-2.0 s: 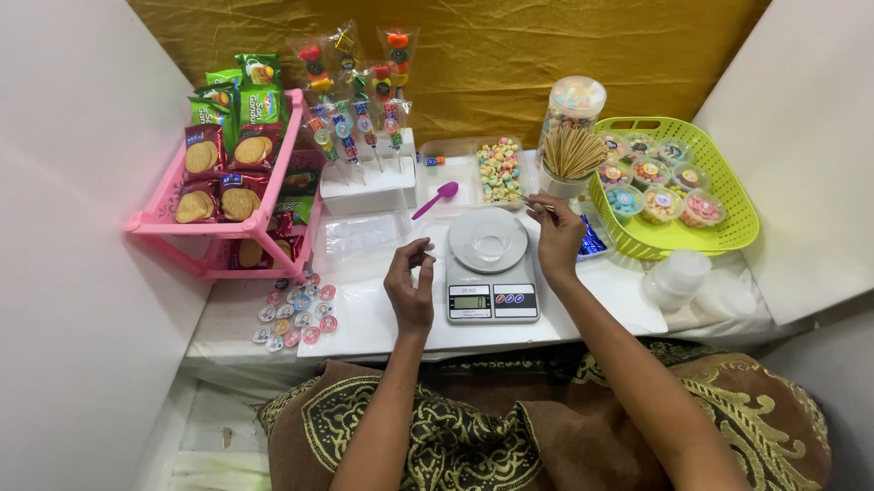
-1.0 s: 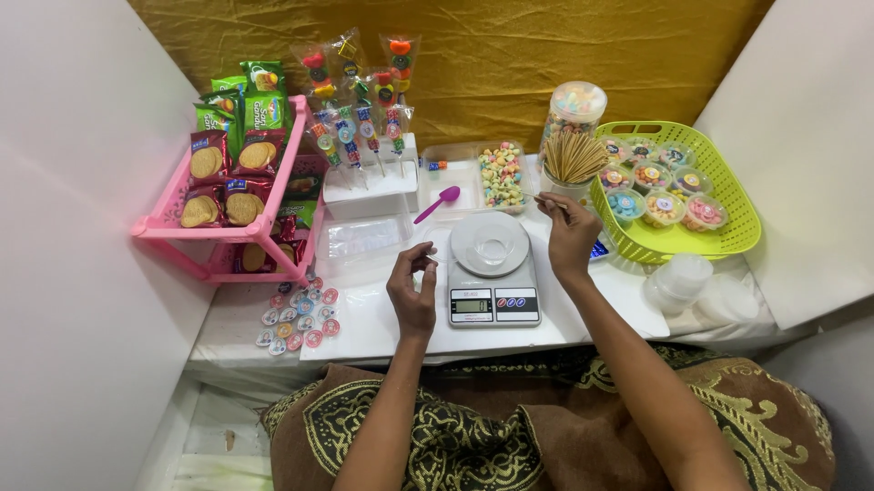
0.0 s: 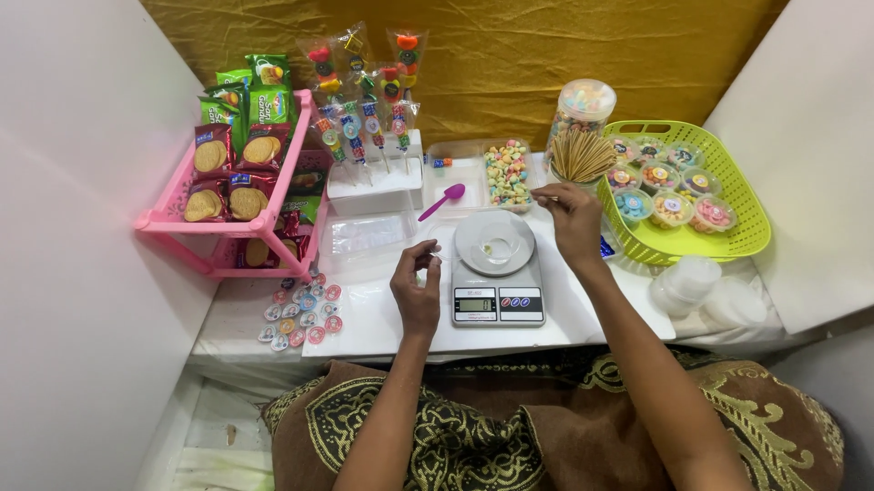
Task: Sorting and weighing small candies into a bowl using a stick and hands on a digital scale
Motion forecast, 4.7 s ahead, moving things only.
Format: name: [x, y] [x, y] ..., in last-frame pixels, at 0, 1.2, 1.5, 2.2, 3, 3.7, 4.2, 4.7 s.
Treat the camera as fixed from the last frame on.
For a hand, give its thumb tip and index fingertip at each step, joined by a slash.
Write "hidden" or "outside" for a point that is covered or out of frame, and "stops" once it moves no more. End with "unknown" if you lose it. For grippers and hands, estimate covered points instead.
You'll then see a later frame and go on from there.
pair of thin wooden skewers: [537, 199] [534, 196] [538, 197] [534, 193] [536, 188] [540, 191] [558, 193] [534, 216]
right hand: [538, 198]/[531, 195] [528, 195]/[523, 191] [537, 192]/[528, 192] [532, 190]/[524, 190] [543, 186]/[534, 187] [551, 189]/[543, 190] [582, 190]/[566, 191] [549, 202]/[540, 207]

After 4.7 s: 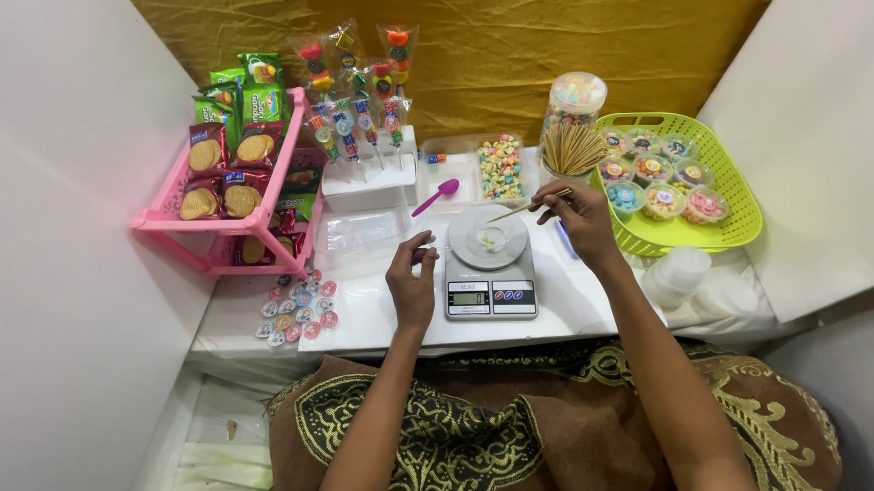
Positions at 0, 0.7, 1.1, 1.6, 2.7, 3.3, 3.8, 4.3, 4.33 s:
pair of thin wooden skewers: [529, 207] [547, 198] [545, 197] [436, 301] [392, 436] [387, 427] [379, 430] [512, 194] [531, 195]
small clear plastic cup with hinged lid: [490, 239] [492, 236] [497, 230] [508, 219] [510, 216] [509, 216] [511, 215] [502, 228] [503, 227]
left hand: [432, 246]/[431, 233] [437, 241]/[434, 225] [442, 230]/[440, 218] [461, 212]/[459, 203] [467, 219]/[462, 205] [468, 220]/[463, 205] [469, 222]/[464, 207] [454, 220]/[453, 211] [454, 221]/[452, 212]
right hand: [544, 193]/[535, 198] [566, 186]/[554, 189] [568, 185]/[556, 187] [454, 281]/[449, 284] [381, 461]/[382, 463] [380, 453]/[376, 458] [376, 430]/[367, 433] [537, 194]/[522, 195] [544, 190]/[529, 192]

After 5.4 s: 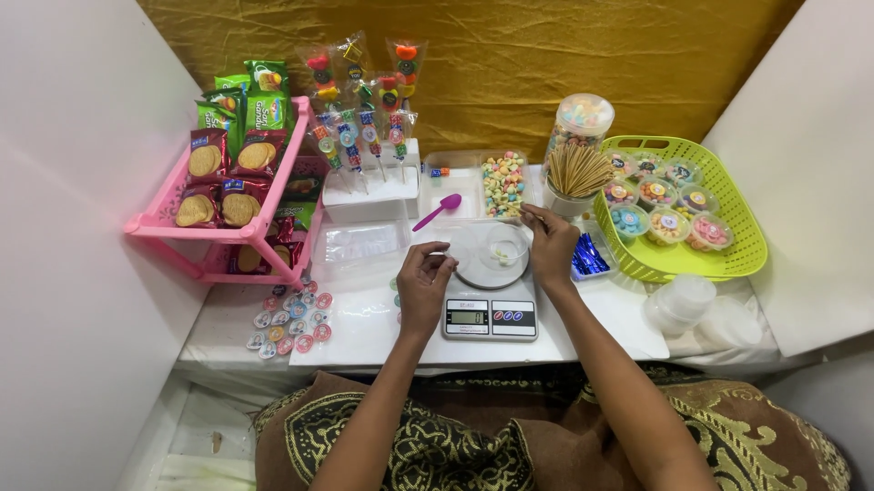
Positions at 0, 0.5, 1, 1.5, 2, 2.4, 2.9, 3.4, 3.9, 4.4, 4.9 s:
pair of thin wooden skewers: [527, 213] [544, 206] [527, 217] [538, 209] [538, 212] [528, 205] [523, 208] [528, 205] [522, 206] [522, 206] [543, 209]
right hand: [530, 214]/[521, 205] [560, 205]/[547, 200] [529, 215]/[516, 213] [551, 208]/[536, 206] [562, 201]/[550, 206] [525, 203]/[517, 199] [523, 207]/[513, 202] [537, 201]/[524, 197] [530, 201]/[519, 201] [525, 205]/[517, 202] [562, 198]/[549, 200]

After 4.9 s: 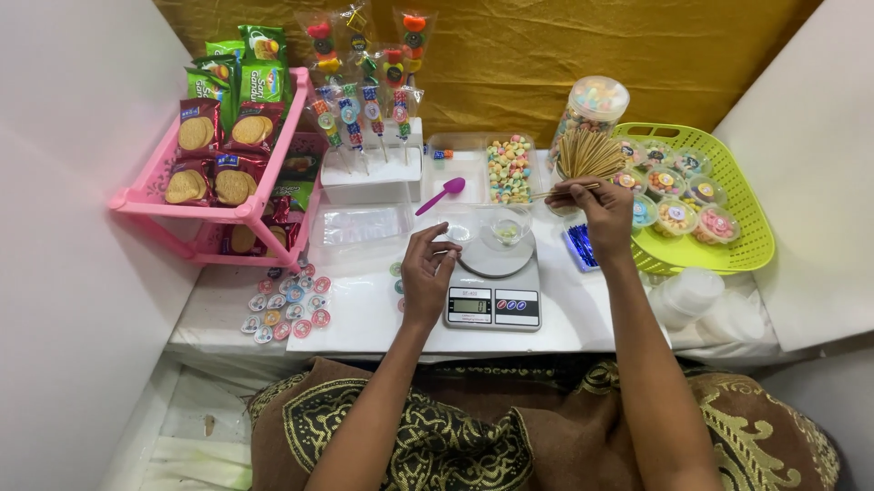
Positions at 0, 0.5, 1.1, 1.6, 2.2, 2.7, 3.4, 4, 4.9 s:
pair of thin wooden skewers: [553, 195] [551, 184] [542, 194] [540, 194] [532, 193] [545, 190] [553, 179] [530, 196] [532, 197]
right hand: [574, 184]/[560, 186] [559, 184]/[551, 183] [543, 194]/[533, 189] [546, 194]/[534, 189] [532, 195]/[523, 188] [557, 193]/[547, 186] [568, 180]/[557, 176] [531, 196]/[522, 187] [535, 194]/[523, 193]

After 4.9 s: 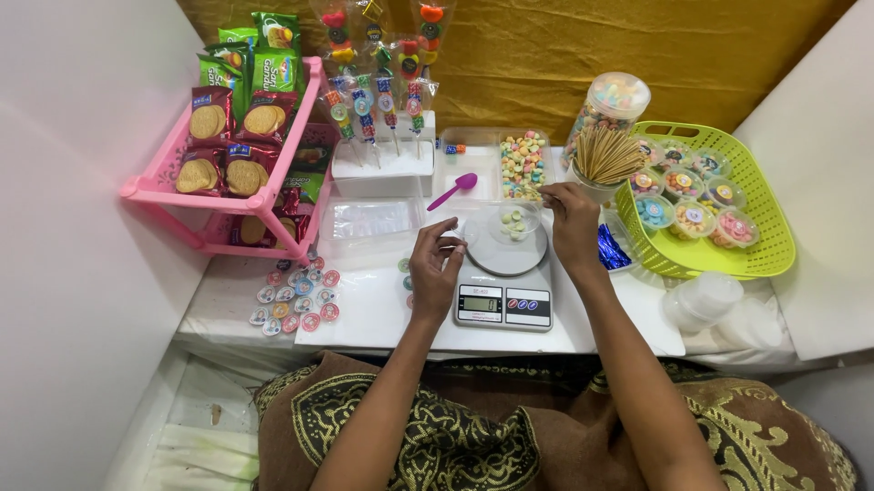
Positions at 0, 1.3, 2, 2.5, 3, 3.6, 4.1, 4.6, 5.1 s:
pair of thin wooden skewers: [545, 194] [565, 206] [565, 187] [562, 190] [561, 189] [570, 190] [558, 189] stops
right hand: [548, 191]/[536, 190] [596, 194]/[580, 198] [584, 189]/[573, 192] [566, 190]/[557, 194] [574, 191]/[566, 189] [594, 182]/[578, 186] [558, 190]/[552, 187] stops

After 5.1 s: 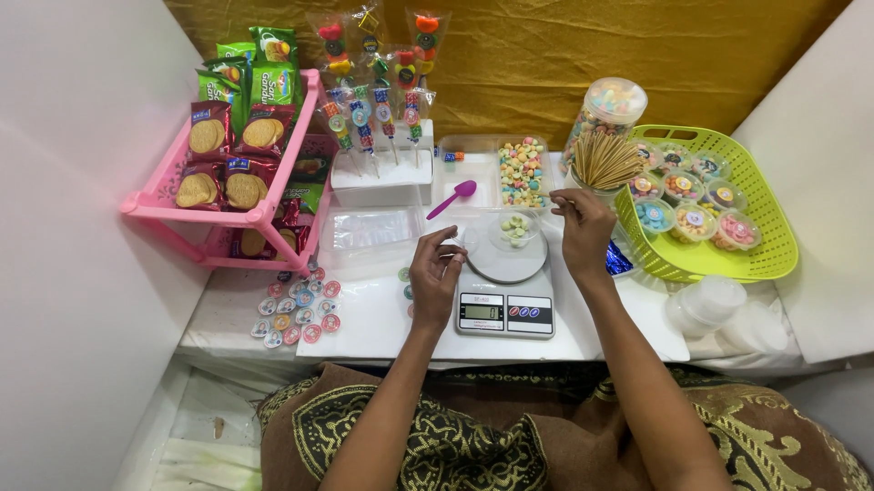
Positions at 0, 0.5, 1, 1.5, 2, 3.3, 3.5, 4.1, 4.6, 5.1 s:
right hand: [558, 193]/[549, 194] [550, 199]/[539, 194] [566, 191]/[551, 195] [553, 195]/[543, 199] [552, 196]/[541, 197] [547, 200]/[535, 197] [550, 197]/[539, 197] [587, 190]/[574, 195] [562, 192]/[551, 190] [546, 200]/[534, 200]

